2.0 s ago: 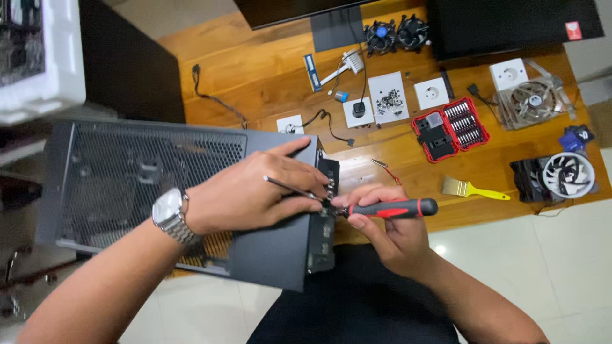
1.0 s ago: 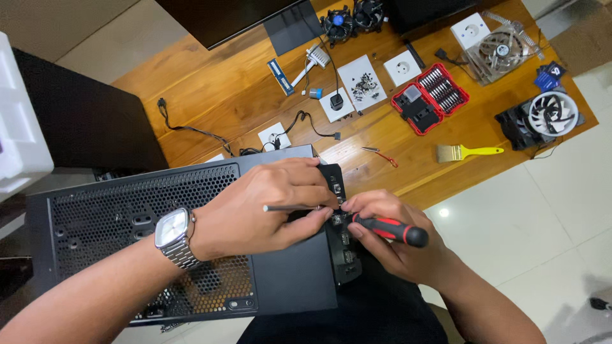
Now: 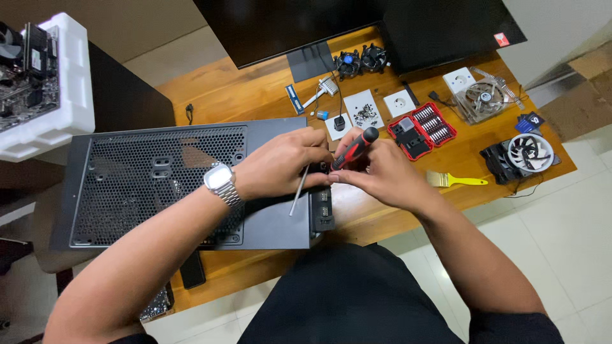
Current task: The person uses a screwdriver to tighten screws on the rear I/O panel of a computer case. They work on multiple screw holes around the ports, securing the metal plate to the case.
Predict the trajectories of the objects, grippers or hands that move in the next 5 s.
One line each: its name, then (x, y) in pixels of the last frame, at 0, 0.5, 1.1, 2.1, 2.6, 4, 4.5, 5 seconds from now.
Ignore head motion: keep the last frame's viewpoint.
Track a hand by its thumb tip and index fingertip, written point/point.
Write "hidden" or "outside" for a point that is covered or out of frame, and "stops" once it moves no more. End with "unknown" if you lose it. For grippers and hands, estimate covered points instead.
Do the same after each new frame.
red and black screwdriver: (353, 149) (351, 166) (344, 168) (345, 162) (341, 167) (342, 167) (346, 161) (347, 160)
thin metal extension rod: (298, 191) (304, 192) (308, 191) (314, 186) stops
right hand: (333, 175)/(339, 156) (356, 150)/(364, 152) (348, 159)/(368, 156) (358, 170)/(354, 158) (342, 161)/(369, 148) (350, 162)/(379, 150) (355, 168)/(358, 152) (355, 161)/(353, 153)

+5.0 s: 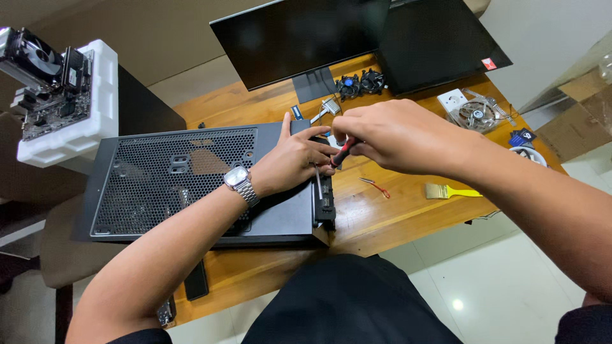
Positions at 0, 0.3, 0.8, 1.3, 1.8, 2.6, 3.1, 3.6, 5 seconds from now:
red and black screwdriver: (345, 150) (348, 148) (348, 147) (347, 148) (345, 152) (354, 129) (399, 111) (386, 132) (393, 148)
thin metal extension rod: (318, 182) (319, 183) (318, 184) (318, 184) (318, 184) (294, 149) (222, 99) (258, 103) (335, 154)
black mesh-top computer case: (206, 182) (205, 182) (204, 182) (205, 182) (205, 181) (209, 177) (228, 169) stops
left hand: (334, 173)/(332, 169) (334, 173)/(331, 170) (334, 173)/(330, 171) (335, 175)/(330, 172) (336, 175)/(332, 171) (333, 156)/(335, 163) (236, 89)/(277, 116) (274, 118)/(289, 138) (327, 142)/(314, 145)
right hand: (353, 151)/(351, 144) (364, 153)/(352, 135) (357, 153)/(351, 139) (349, 149)/(345, 126) (341, 138)/(347, 127) (362, 117)/(360, 119) (406, 101)/(397, 110) (399, 128)/(395, 138) (418, 138)/(404, 141)

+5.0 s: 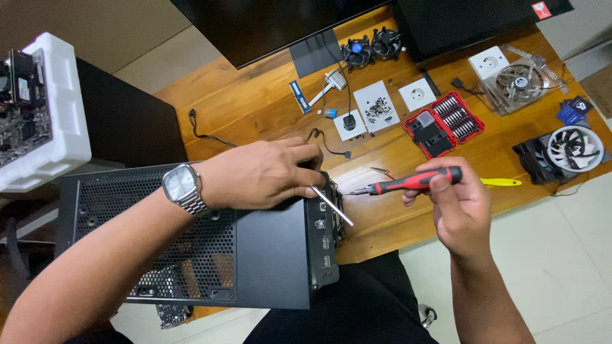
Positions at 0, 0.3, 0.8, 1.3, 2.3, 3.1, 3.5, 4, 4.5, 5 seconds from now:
red and black screwdriver: (409, 183) (397, 174) (389, 167) (378, 164) (402, 177) (391, 255) (391, 277) (428, 197) (389, 209) (364, 205)
thin metal extension rod: (332, 205) (339, 200) (327, 170) (332, 168) (319, 178) (248, 147) (260, 158) (265, 159) (317, 211) (326, 248)
left hand: (319, 194)/(305, 189) (322, 191)/(308, 187) (319, 172)/(313, 182) (318, 176)/(313, 184) (306, 201)/(326, 196) (258, 187)/(295, 189) (266, 196)/(300, 196) (265, 196)/(299, 198) (300, 216)/(326, 205) (305, 232)/(322, 215)
right hand: (444, 175)/(425, 169) (420, 171)/(408, 163) (402, 161)/(389, 154) (402, 154)/(390, 151) (426, 166)/(408, 166) (411, 253)/(404, 240) (407, 282)/(410, 263) (440, 195)/(439, 190) (400, 207)/(388, 197) (356, 214)/(352, 198)

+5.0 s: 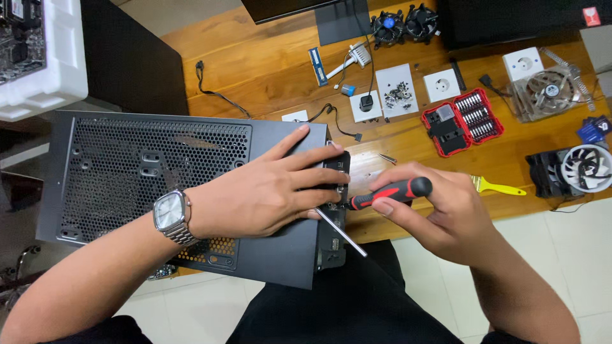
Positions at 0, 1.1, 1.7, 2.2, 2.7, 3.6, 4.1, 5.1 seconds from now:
red and black screwdriver: (390, 193) (343, 204) (350, 190) (357, 187) (371, 187) (348, 193) (350, 193) (348, 202)
thin metal extension rod: (340, 232) (340, 243) (351, 239) (360, 227) (360, 224) (362, 223) stops
black mesh-top computer case: (194, 193) (171, 203) (174, 203) (186, 207) (187, 216) (182, 221) stops
left hand: (322, 211)/(340, 197) (321, 230)/(350, 224) (327, 233)/(353, 212) (341, 232)/(355, 203) (344, 231)/(357, 208) (343, 229)/(356, 205) stops
right hand: (380, 202)/(377, 184) (340, 199)/(361, 199) (353, 187)/(372, 175) (356, 168)/(396, 140) (386, 181)/(366, 171) (363, 189)/(358, 160) (351, 196)/(355, 166) (356, 210)/(343, 184)

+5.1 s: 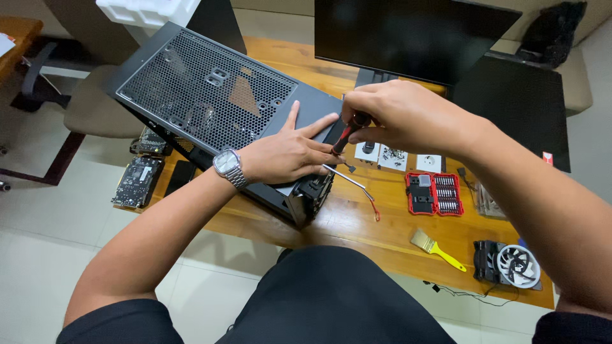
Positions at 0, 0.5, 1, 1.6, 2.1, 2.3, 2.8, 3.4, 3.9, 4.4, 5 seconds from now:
red and black screwdriver: (346, 135) (344, 138) (349, 140) (351, 138) (350, 143) (350, 141) (345, 144) (397, 174) (386, 148) (372, 130) (377, 119)
thin metal extension rod: (343, 176) (344, 177) (343, 177) (344, 178) (344, 178) (345, 178) (346, 177) (288, 125) (283, 154) (293, 157) (251, 109)
black mesh-top computer case: (228, 113) (228, 112) (229, 110) (229, 110) (230, 110) (228, 109) (227, 108) (235, 104) (250, 92) (259, 90) (251, 92)
left hand: (328, 172)/(341, 164) (328, 172)/(330, 169) (329, 173)/(336, 169) (330, 172)/(338, 168) (329, 173)/(340, 167) (329, 173)/(338, 167) (330, 173)/(336, 167) (295, 119)/(318, 131) (313, 141)/(316, 135) (321, 143)/(324, 141) (280, 127)/(292, 149)
right hand: (349, 140)/(348, 123) (341, 119)/(372, 123) (362, 145)/(355, 131) (361, 143)/(351, 126) (349, 125)/(368, 127) (352, 147)/(346, 132) (346, 137)/(350, 126) (405, 161)/(398, 172) (381, 149)/(378, 145) (359, 139)/(360, 131) (381, 116)/(371, 117)

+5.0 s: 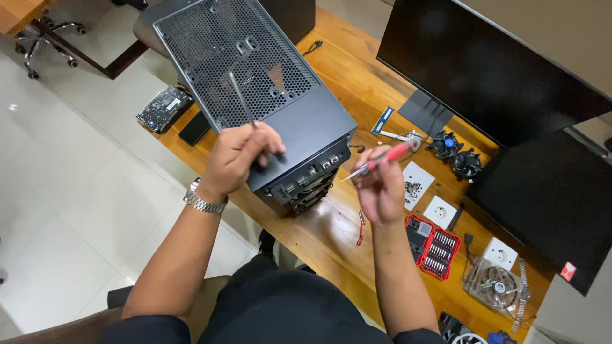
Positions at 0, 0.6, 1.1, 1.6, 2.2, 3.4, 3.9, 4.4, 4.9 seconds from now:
red and black screwdriver: (384, 158) (355, 249) (367, 224) (391, 184) (388, 242) (361, 127) (363, 141) (366, 152) (368, 155)
thin metal extension rod: (243, 100) (262, 157) (264, 214) (271, 216) (283, 198) (310, 209) (250, 239) (294, 217) (292, 214)
black mesh-top computer case: (249, 84) (217, 81) (225, 88) (233, 82) (225, 73) (255, 91) (240, 84) (260, 84) (266, 84)
left hand: (262, 131)/(271, 155) (285, 163)/(293, 159) (294, 195)/(310, 186) (294, 198)/(314, 184) (297, 208)/(309, 183) (326, 215)/(322, 191) (283, 213)/(294, 193) (305, 207)/(313, 199) (305, 203)/(311, 194)
right hand: (390, 157)/(379, 154) (354, 241)/(348, 245) (362, 225)/(354, 222) (381, 187)/(376, 176) (380, 238)/(379, 230) (338, 149)/(338, 138) (339, 155)/(339, 147) (345, 165)/(343, 155) (343, 167)/(341, 158)

